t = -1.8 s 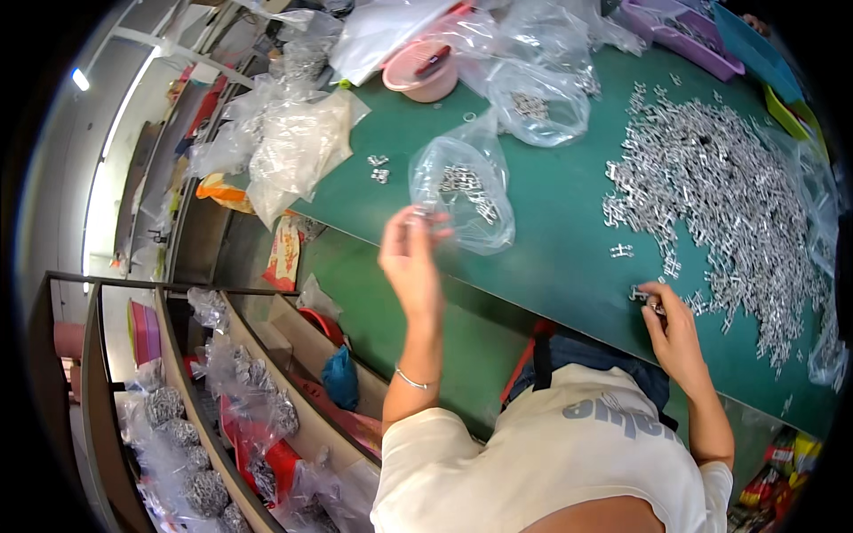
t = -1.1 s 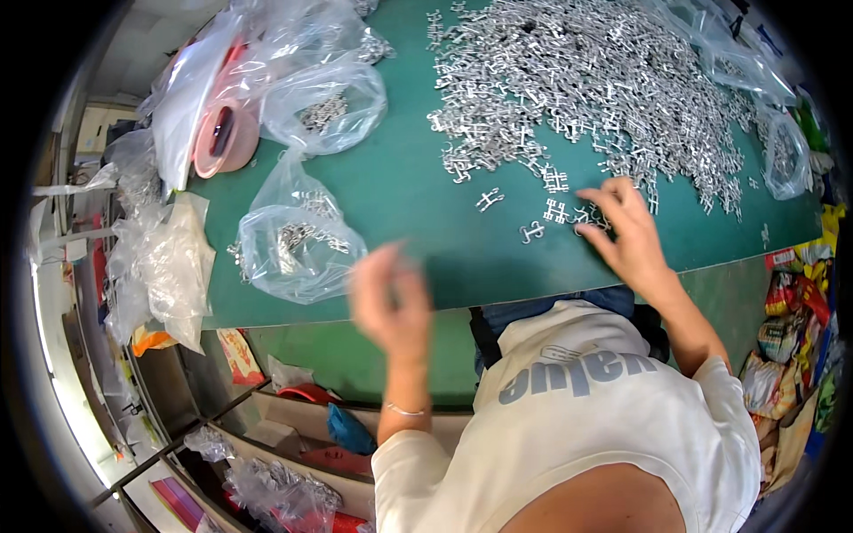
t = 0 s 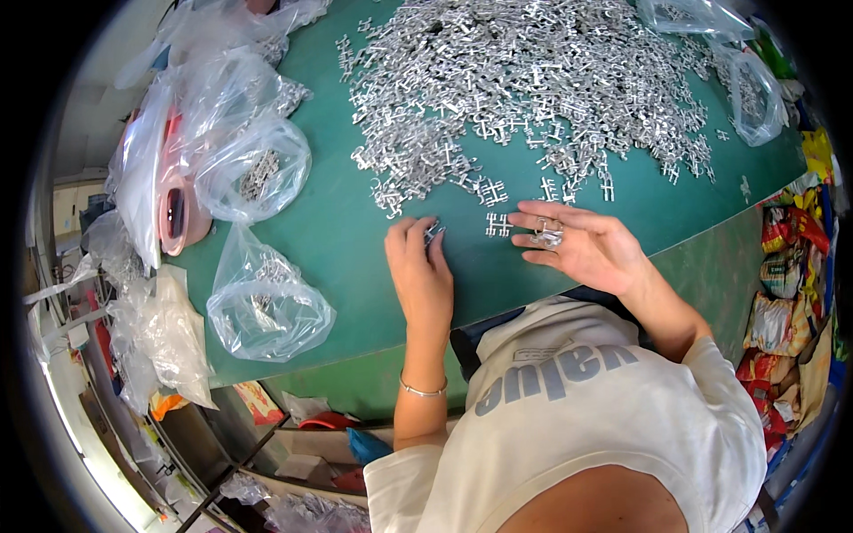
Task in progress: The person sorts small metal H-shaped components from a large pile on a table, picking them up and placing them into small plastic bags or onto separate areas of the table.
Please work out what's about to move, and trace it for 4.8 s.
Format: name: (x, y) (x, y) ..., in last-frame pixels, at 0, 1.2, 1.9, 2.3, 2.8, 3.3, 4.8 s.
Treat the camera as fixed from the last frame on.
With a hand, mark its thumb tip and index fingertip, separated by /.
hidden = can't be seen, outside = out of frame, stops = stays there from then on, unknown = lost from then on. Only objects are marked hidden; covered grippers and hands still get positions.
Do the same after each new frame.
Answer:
bunch of metal H-shaped parts: (548, 237) (607, 211) (604, 178) (606, 170) (635, 180) (744, 99) hidden
bunch of metal H-shaped parts: (433, 233) (505, 224) (523, 225) (532, 218) (521, 244) (506, 242) (513, 242)
left hand: (441, 240)/(430, 217) (514, 235)/(516, 201) (512, 230)/(512, 201) (521, 226)/(521, 198) (517, 215)/(528, 209) (505, 216)/(518, 201) (491, 209)/(523, 205)
right hand: (567, 198)/(522, 205) (592, 213)/(595, 195) (607, 159)/(590, 161) (606, 155)/(590, 156) (646, 171)/(621, 152) (744, 102)/(747, 89) (577, 221)/(588, 165)

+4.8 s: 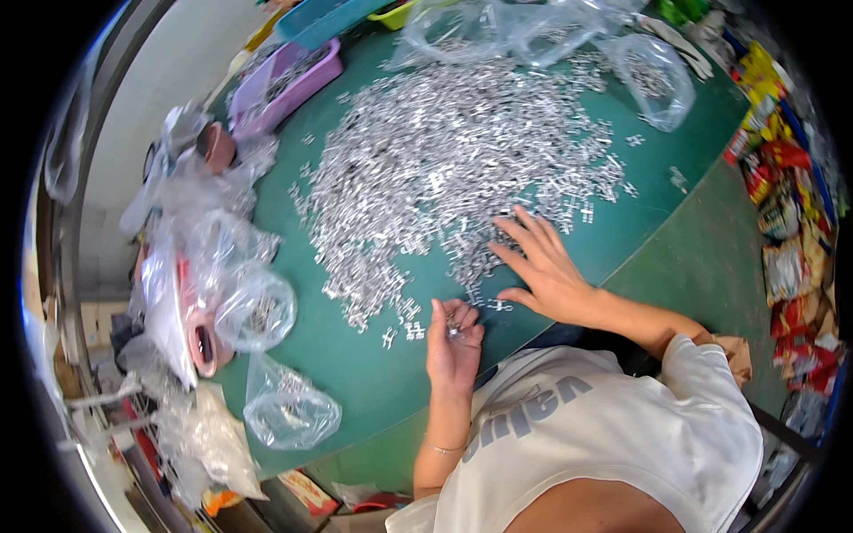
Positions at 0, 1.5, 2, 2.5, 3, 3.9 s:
clear plastic bag: hidden hidden hidden hidden (207, 23) (475, 339)
bunch of metal H-shaped parts: (453, 329) (551, 174) (544, 174) (546, 177) (505, 155) (529, 311)
right hand: (506, 293)/(496, 245) (534, 143)/(528, 172) (524, 147)/(521, 167) (526, 147)/(523, 167) (486, 127)/(438, 149) (512, 355)/(510, 344)

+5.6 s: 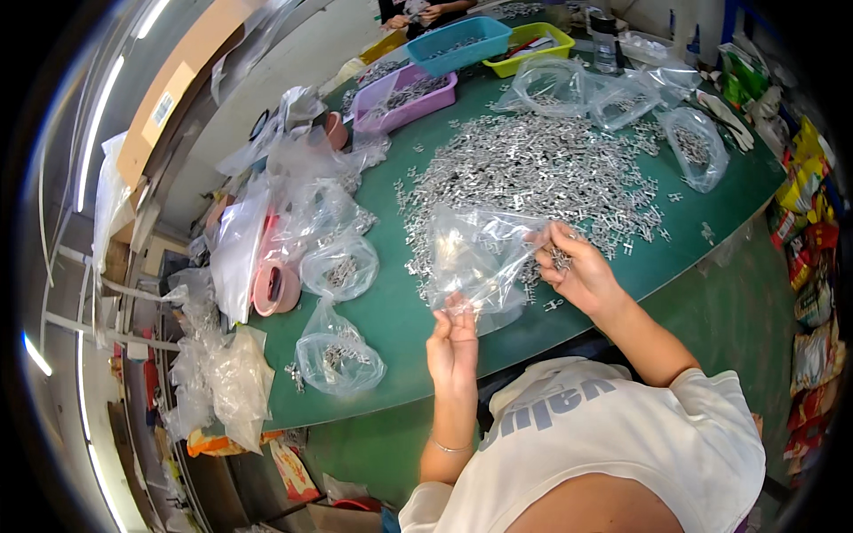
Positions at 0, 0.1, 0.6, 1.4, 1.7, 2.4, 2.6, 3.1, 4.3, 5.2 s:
clear plastic bag: (480, 260) (470, 261) (471, 258) (485, 240) (466, 210) (391, 175) (388, 168) (382, 178) stops
bunch of metal H-shaped parts: hidden hidden hidden hidden hidden hidden hidden (477, 315) (498, 295) (511, 314)
left hand: (441, 310)/(443, 298) (427, 309)/(432, 291) (372, 264)/(397, 296) (420, 243)/(428, 252) (409, 200)/(419, 204) (351, 156)/(344, 148) (364, 183)/(340, 174) (479, 327)/(476, 307) (508, 303)/(495, 281) (516, 317)/(505, 297)
right hand: (551, 228)/(546, 237) (545, 233)/(545, 244) (519, 225)/(526, 245) (513, 198)/(520, 218) (448, 199)/(453, 214) (413, 208)/(406, 203) (488, 274)/(479, 257) (550, 281)/(542, 257) (558, 276)/(552, 254) (538, 308)/(541, 271)

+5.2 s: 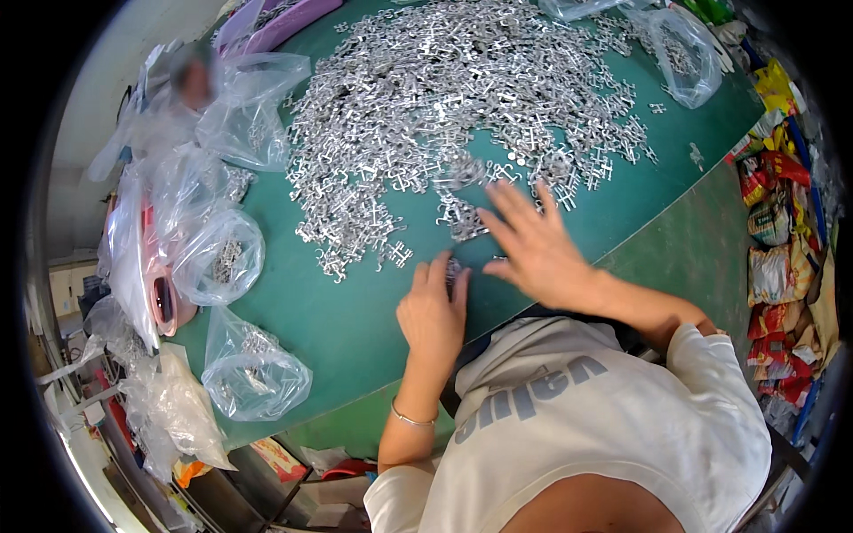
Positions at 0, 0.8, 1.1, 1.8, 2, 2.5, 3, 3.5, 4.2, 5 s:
bunch of metal H-shaped parts: (452, 272) (395, 280) (349, 313) (341, 315) (343, 334) (407, 318) (408, 331) (406, 338) (399, 348) (385, 367)
bunch of metal H-shaped parts: hidden hidden hidden hidden (473, 250) (484, 289) (482, 276) (464, 285) (422, 308) (403, 319)
left hand: (459, 274)/(440, 250) (397, 284)/(392, 271) (354, 294)/(353, 288) (344, 291)/(347, 283) (357, 313)/(346, 307) (420, 317)/(405, 311) (423, 319)/(414, 312) (422, 320)/(414, 312) (401, 333)/(404, 319) (390, 343)/(382, 333)
right hand: (488, 260)/(486, 209) (485, 269)/(469, 242) (470, 214)/(459, 198) (446, 277)/(436, 266) (452, 266)/(446, 250) (497, 302)/(485, 280) (482, 287)/(476, 268) (471, 291)/(463, 281) (430, 299)/(411, 303) (406, 318)/(388, 312)

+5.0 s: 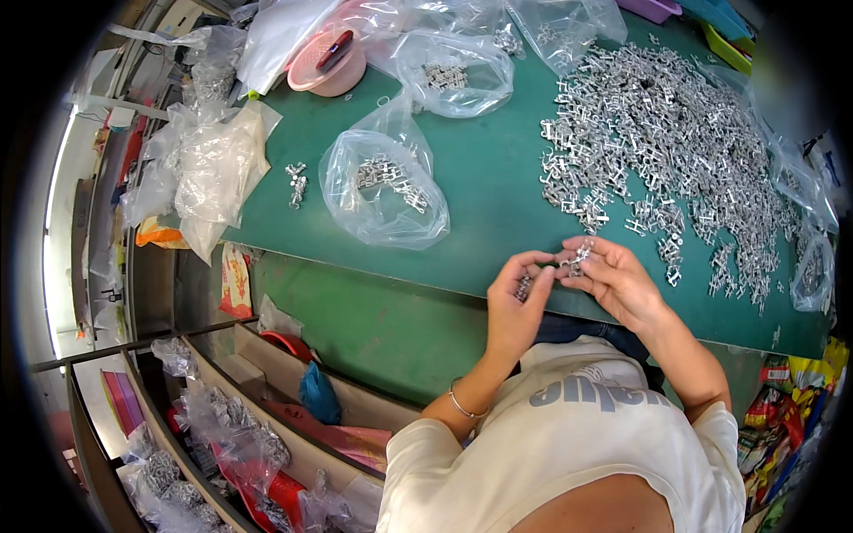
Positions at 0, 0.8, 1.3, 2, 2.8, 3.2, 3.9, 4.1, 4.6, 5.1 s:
bunch of metal H-shaped parts: (524, 285) (497, 279) (487, 281) hidden hidden hidden (519, 242) (520, 241) (531, 250) (545, 259)
bunch of metal H-shaped parts: (574, 261) (548, 254) (542, 253) (503, 269) (621, 204) hidden hidden hidden hidden hidden
tangled clump of metal parts: hidden hidden hidden hidden hidden hidden (544, 222) (544, 221) (566, 235) (585, 240)
left hand: (550, 270)/(549, 257) (522, 264)/(522, 258) (511, 265)/(512, 260) (463, 275)/(461, 261) (524, 271)/(530, 255) (557, 217)/(546, 189) (543, 235)/(540, 211) (544, 230)/(540, 210) (563, 245)/(561, 220) (576, 255)/(575, 228)
right hand: (582, 262)/(564, 246) (551, 262)/(534, 249) (537, 264)/(523, 247) (509, 250)/(493, 252) (612, 228)/(608, 199) (619, 209)/(623, 181) (618, 212)/(619, 202) (633, 209)/(618, 204) (637, 217)/(645, 208) (598, 242)/(595, 237)

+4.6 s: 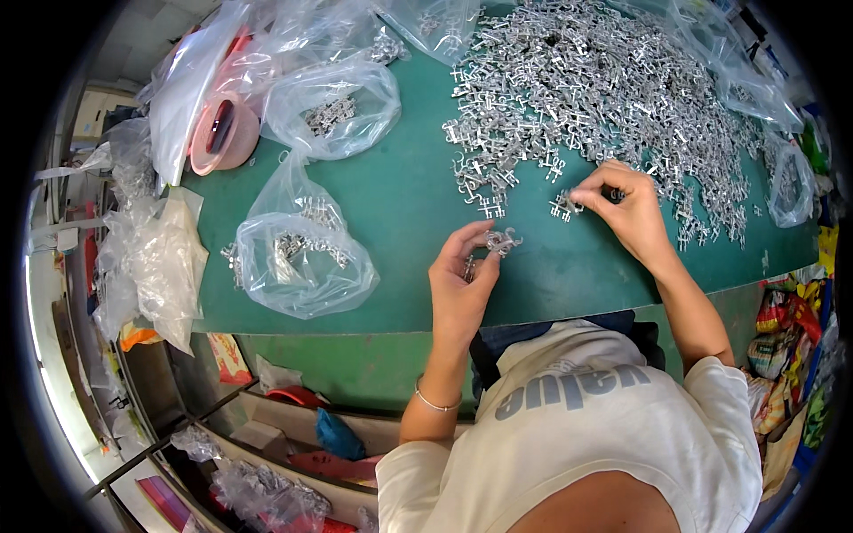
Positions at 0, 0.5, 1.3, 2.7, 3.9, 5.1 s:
bunch of metal H-shaped parts: (469, 269) (486, 275) hidden hidden hidden (456, 288)
tangled clump of metal parts: (501, 243) (523, 244) (491, 228) hidden (435, 237) (435, 237)
bunch of metal H-shaped parts: hidden hidden hidden (545, 198) (556, 212) (546, 251)
left hand: (501, 254)/(493, 227) (518, 260)/(509, 232) (486, 245)/(482, 237) (464, 219)/(465, 207) (501, 267)/(502, 260) (483, 273)/(475, 257)
right hand: (578, 194)/(584, 181) (539, 241)/(534, 235) (563, 179)/(573, 165) (540, 207)/(538, 184) (565, 229)/(563, 205) (528, 273)/(521, 249)

